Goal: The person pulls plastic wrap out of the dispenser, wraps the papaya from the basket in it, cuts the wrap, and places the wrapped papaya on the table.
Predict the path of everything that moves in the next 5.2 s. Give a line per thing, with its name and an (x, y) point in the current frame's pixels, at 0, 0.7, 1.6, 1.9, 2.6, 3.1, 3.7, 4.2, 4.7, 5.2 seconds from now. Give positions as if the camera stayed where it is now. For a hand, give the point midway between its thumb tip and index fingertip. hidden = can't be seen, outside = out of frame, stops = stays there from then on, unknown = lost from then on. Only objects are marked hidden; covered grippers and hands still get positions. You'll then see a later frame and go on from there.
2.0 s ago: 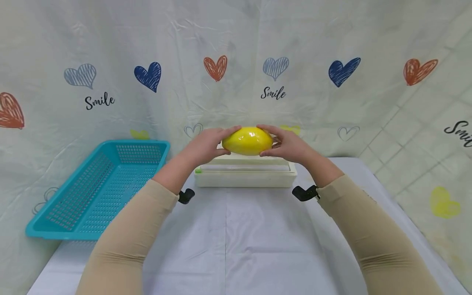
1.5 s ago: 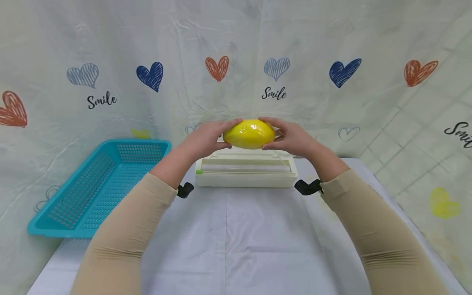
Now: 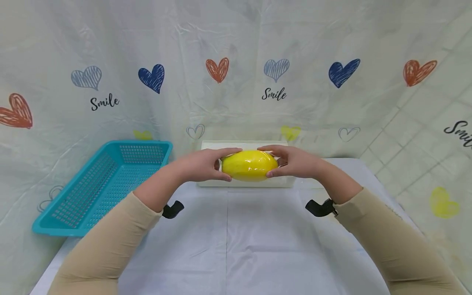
yellow papaya: (249, 166) (247, 175) (247, 171) (249, 169) (246, 165) (246, 158) (246, 145) (247, 138) (248, 132) (249, 130)
clear plastic wrap sheet: (249, 167) (247, 175) (247, 171) (249, 171) (246, 168) (246, 162) (246, 156) (247, 150) (248, 144) (249, 143)
left hand: (244, 166) (243, 175) (242, 167) (248, 173) (245, 166) (242, 158) (242, 144) (242, 137) (242, 132) (243, 130)
right hand: (267, 163) (258, 176) (256, 172) (257, 169) (259, 168) (260, 160) (261, 146) (262, 139) (263, 133) (263, 131)

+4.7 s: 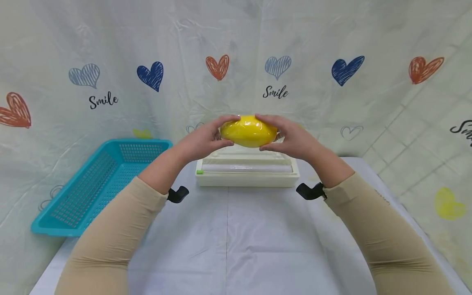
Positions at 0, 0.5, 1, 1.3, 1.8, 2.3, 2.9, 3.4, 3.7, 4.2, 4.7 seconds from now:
yellow papaya: (249, 131) (249, 130) (247, 159) (247, 175) (248, 182) (247, 180) (245, 175) (244, 174) (245, 171) (246, 161) (248, 149)
clear plastic wrap sheet: (249, 144) (249, 143) (247, 161) (247, 175) (248, 180) (247, 179) (245, 174) (244, 174) (245, 172) (247, 164) (248, 158)
left hand: (242, 131) (243, 130) (242, 154) (246, 170) (249, 189) (248, 185) (246, 177) (241, 168) (243, 176) (242, 163) (243, 151)
right hand: (264, 133) (264, 131) (263, 157) (262, 173) (262, 178) (265, 176) (259, 182) (258, 177) (258, 173) (261, 163) (263, 151)

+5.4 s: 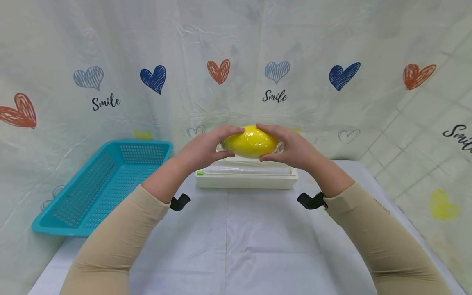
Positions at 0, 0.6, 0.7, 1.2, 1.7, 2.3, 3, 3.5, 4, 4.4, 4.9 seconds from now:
yellow papaya: (250, 142) (249, 165) (248, 171) (245, 196) (243, 200) stops
clear plastic wrap sheet: (250, 152) (250, 167) (249, 173) (244, 189) (243, 190) (241, 190) (232, 189) stops
left hand: (245, 144) (244, 167) (244, 173) (242, 198) (238, 200) (235, 198) (227, 189) (213, 169) stops
right hand: (265, 143) (262, 166) (261, 172) (257, 197) (257, 200) (258, 199) (256, 196) (239, 177) (215, 169) (206, 172) (209, 172)

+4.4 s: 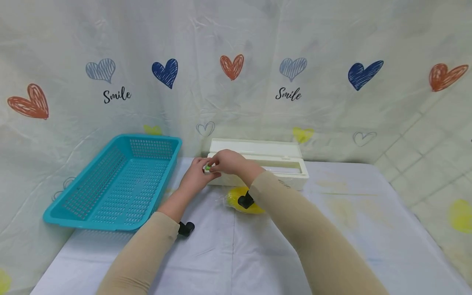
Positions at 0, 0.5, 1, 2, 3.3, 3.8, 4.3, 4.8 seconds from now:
green slide cutter: (207, 168) (209, 168) (216, 169) (218, 168) (252, 170) (278, 171) (290, 172) (306, 173)
right hand: (215, 170) (218, 170) (224, 171) (223, 170) (257, 173) (282, 175) (294, 176) (311, 176)

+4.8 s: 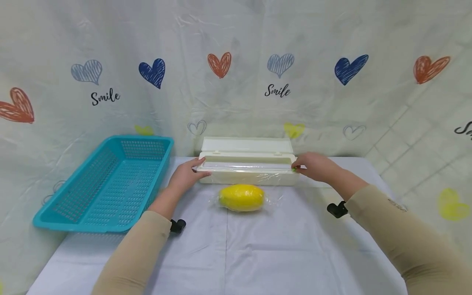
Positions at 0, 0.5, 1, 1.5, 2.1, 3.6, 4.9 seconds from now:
clear plastic wrap sheet: (243, 189) (243, 189) (244, 188) (244, 190) (243, 195) (242, 204) (239, 200)
left hand: (214, 165) (214, 165) (216, 170) (215, 178) (215, 186) (215, 195) (238, 189)
right hand: (301, 171) (295, 170) (287, 174) (289, 178) (293, 188) (289, 214) (264, 194)

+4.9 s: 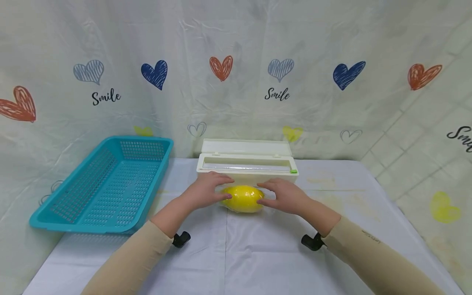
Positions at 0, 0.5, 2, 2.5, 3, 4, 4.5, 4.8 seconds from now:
yellow papaya: (243, 199) (243, 199) (238, 207) (242, 210) (239, 211) stops
clear plastic wrap sheet: (243, 199) (242, 199) (237, 210) (239, 213) (237, 216) stops
left hand: (239, 191) (239, 196) (237, 197) (248, 199) (241, 203) (236, 208) (232, 233) (234, 239)
right hand: (264, 195) (261, 200) (260, 203) (258, 205) (255, 203) (257, 204) (258, 233) (256, 238)

